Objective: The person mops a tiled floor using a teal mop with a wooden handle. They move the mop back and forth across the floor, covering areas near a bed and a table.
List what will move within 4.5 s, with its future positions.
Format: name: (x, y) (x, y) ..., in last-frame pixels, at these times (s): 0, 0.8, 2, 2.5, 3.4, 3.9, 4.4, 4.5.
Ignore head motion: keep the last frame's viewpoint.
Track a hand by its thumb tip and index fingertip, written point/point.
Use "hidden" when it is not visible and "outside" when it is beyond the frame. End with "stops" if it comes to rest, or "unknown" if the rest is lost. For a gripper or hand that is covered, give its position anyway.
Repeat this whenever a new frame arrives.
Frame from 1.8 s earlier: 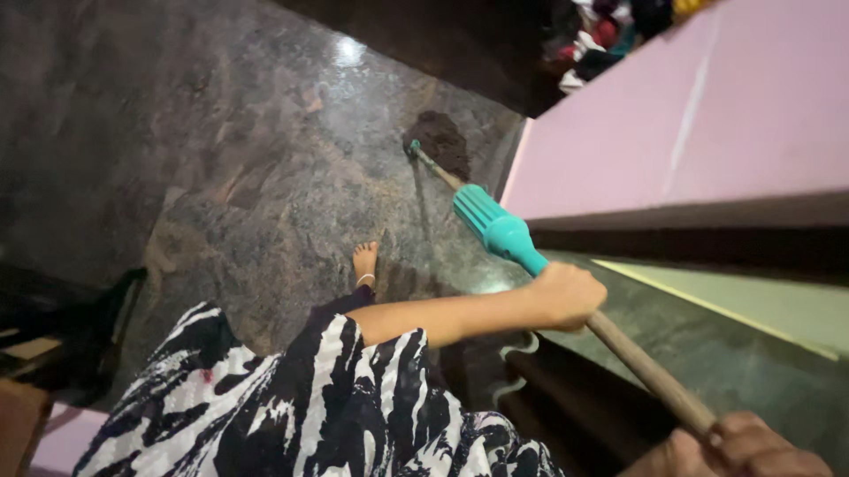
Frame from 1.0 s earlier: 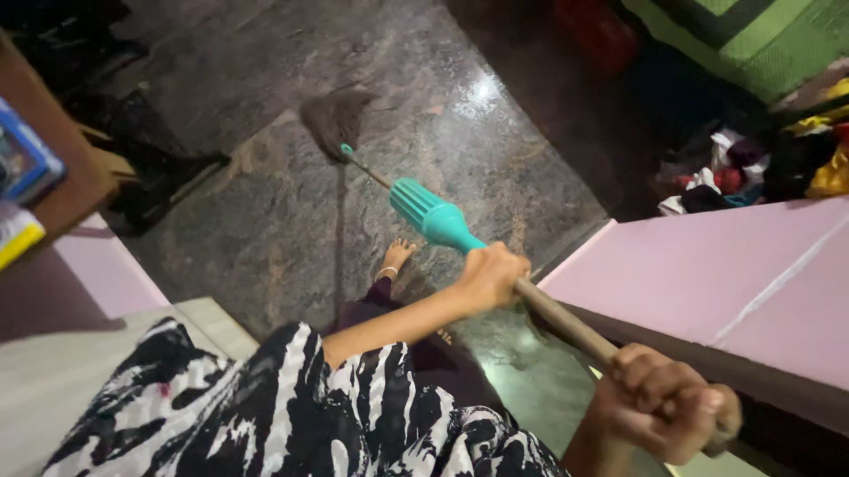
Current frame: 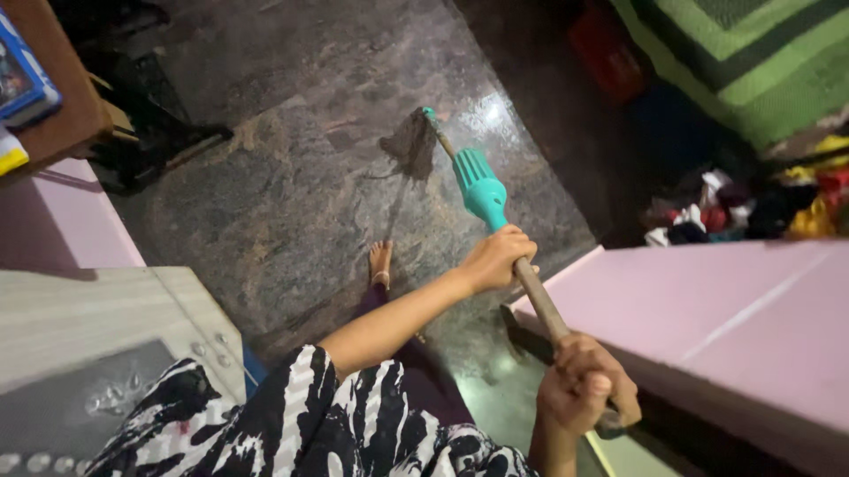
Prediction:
teal mop with wooden handle: (482, 189) (490, 50) (584, 213) (480, 116) (499, 124) (610, 171) (509, 131) (487, 115)
left hand: (537, 272)/(521, 263) (533, 133)/(521, 129) (698, 275)/(682, 273) (591, 185)/(578, 171) (613, 158)/(605, 149) (765, 206)/(745, 198) (633, 156)/(628, 151) (605, 141)/(601, 136)
right hand: (601, 379)/(585, 394) (549, 132)/(531, 144) outside (771, 204)/(733, 226) outside/(837, 180) outside outside/(842, 196) (826, 148)/(792, 167)

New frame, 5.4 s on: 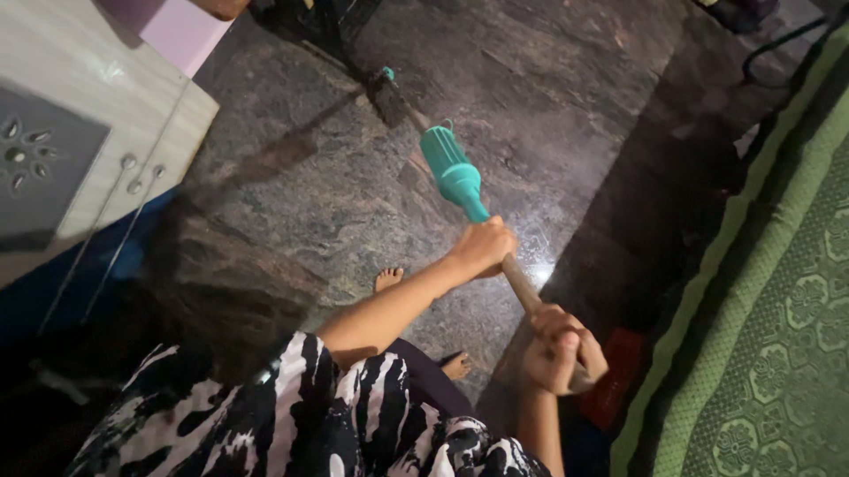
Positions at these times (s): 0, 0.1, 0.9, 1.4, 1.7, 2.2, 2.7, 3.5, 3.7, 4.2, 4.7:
teal mop with wooden handle: (452, 172) (461, 178) (516, 274) (475, 192) (438, 145) (415, 115) (480, 228) (475, 180) (450, 123) (434, 34) (490, 157)
left hand: (507, 255)/(502, 255) (522, 260)/(518, 261) (567, 364)/(563, 360) (521, 273)/(516, 273) (499, 220)/(497, 222) (475, 184)/(472, 185) (560, 284)/(553, 279) (531, 235)/(522, 239) (503, 198)/(497, 199) (478, 124)/(471, 126) (556, 257)/(550, 250)
right hand: (573, 335)/(558, 354) (596, 345)/(579, 364) outside (564, 356)/(554, 363) (538, 280)/(530, 293) (496, 225)/(500, 247) (638, 380)/(618, 393) (563, 352)/(560, 352) (529, 270)/(526, 281) (488, 151)/(489, 171) (651, 326)/(621, 319)

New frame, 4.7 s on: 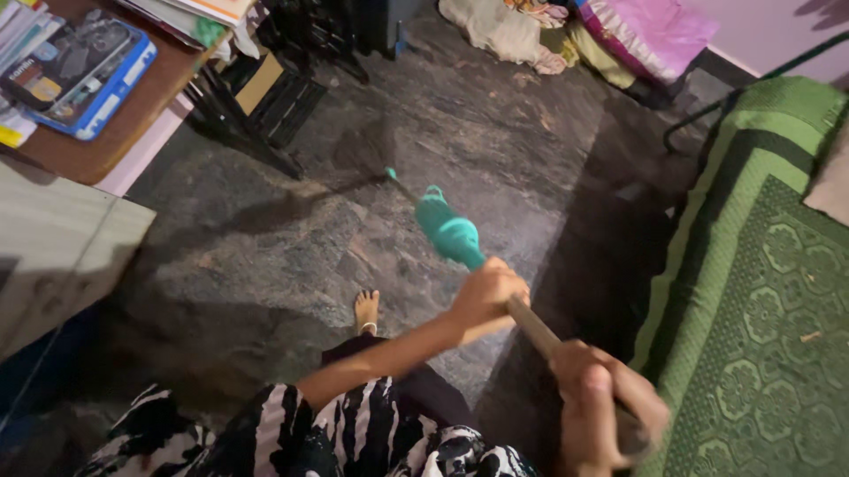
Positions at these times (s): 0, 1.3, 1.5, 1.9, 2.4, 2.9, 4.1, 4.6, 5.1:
teal mop with wooden handle: (450, 232) (464, 107) (467, 102) (479, 197) (479, 267) (485, 152) (493, 90) (483, 299) (501, 222)
left hand: (524, 312)/(518, 306) (480, 192)/(467, 193) (487, 185)/(474, 187) (507, 272)/(488, 276) (499, 336)/(479, 335) (490, 237)/(483, 237) (501, 181)/(488, 180) (520, 384)/(509, 379) (520, 316)/(519, 316)
right hand: (592, 370)/(571, 365) (479, 211)/(475, 226) (495, 207)/(488, 225) (510, 329)/(499, 356) (481, 451)/(476, 463) (480, 271)/(480, 288) (482, 189)/(483, 206) outside (570, 408)/(544, 421)

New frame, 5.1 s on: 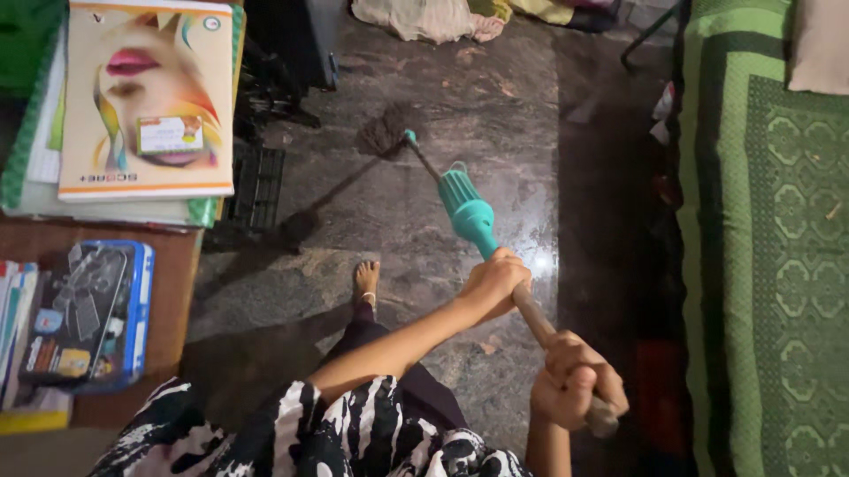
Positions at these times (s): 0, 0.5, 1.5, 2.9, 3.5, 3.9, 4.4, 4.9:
teal mop with wooden handle: (468, 212) (421, 74) (537, 338) (463, 51) (507, 154) (595, 386) (621, 409) (571, 171)
left hand: (523, 289)/(522, 290) (460, 159)/(457, 161) (603, 407)/(579, 406) (479, 123)/(485, 113) (513, 222)/(530, 212) (628, 443)/(637, 437) outside (600, 251)/(584, 247)
right hand: (586, 366)/(570, 385) (451, 154)/(452, 173) outside (462, 133)/(473, 149) (529, 267)/(536, 284) outside outside (597, 268)/(598, 289)

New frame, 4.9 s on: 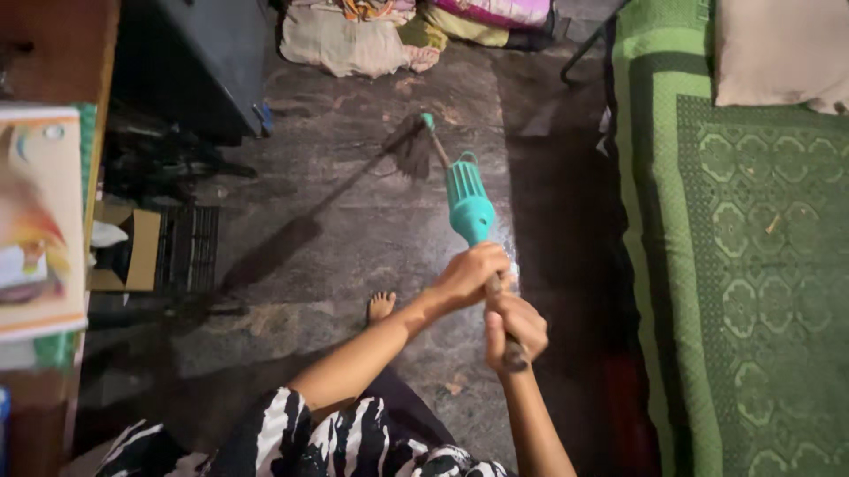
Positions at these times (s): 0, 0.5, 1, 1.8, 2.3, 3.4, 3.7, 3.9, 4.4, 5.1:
teal mop with wooden handle: (471, 208) (450, 127) (503, 289) (508, 328) (489, 111) (561, 403) (568, 403) (573, 306) (559, 98) (565, 167)
left hand: (512, 282)/(497, 279) (478, 204)/(466, 201) (574, 390)/(541, 383) (557, 406)/(536, 405) (510, 192)/(497, 192) outside outside (594, 388)/(575, 387) (552, 181)/(544, 179) (557, 249)/(551, 247)
right hand: (492, 310)/(497, 329) (435, 222)/(447, 230) (551, 463)/(554, 476) outside (480, 197)/(487, 212) outside outside (594, 455)/outside (526, 177)/(535, 187) (530, 258)/(541, 275)

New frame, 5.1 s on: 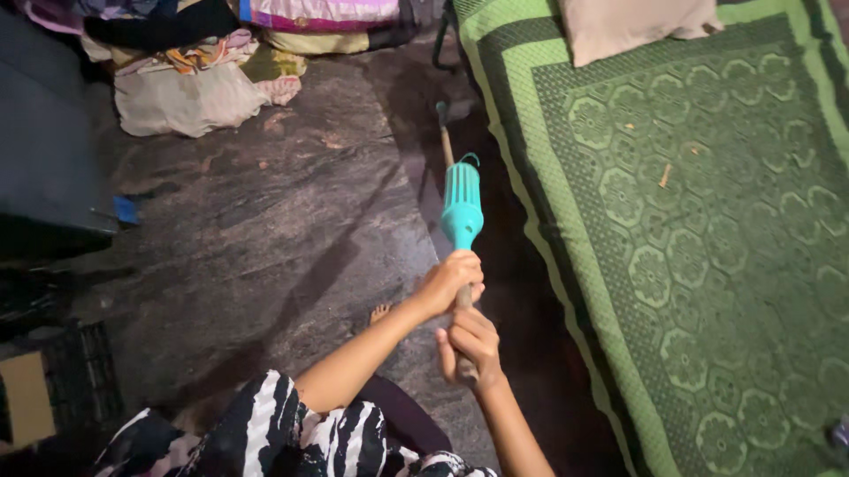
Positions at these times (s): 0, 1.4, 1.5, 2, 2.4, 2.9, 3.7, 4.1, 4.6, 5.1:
teal mop with wooden handle: (462, 211) (515, 235) (515, 191) (513, 216) (508, 454) outside (495, 320) (487, 346) outside outside
left hand: (478, 288)/(471, 287) (516, 308)/(512, 309) (510, 262)/(508, 260) (512, 284)/(510, 283) outside outside (485, 404)/(478, 400) (485, 423)/(473, 419) outside outside
right hand: (442, 327)/(456, 344) (483, 346)/(496, 367) (473, 284)/(488, 302) (475, 310)/(481, 326) outside outside (439, 445)/(449, 472) outside outside outside

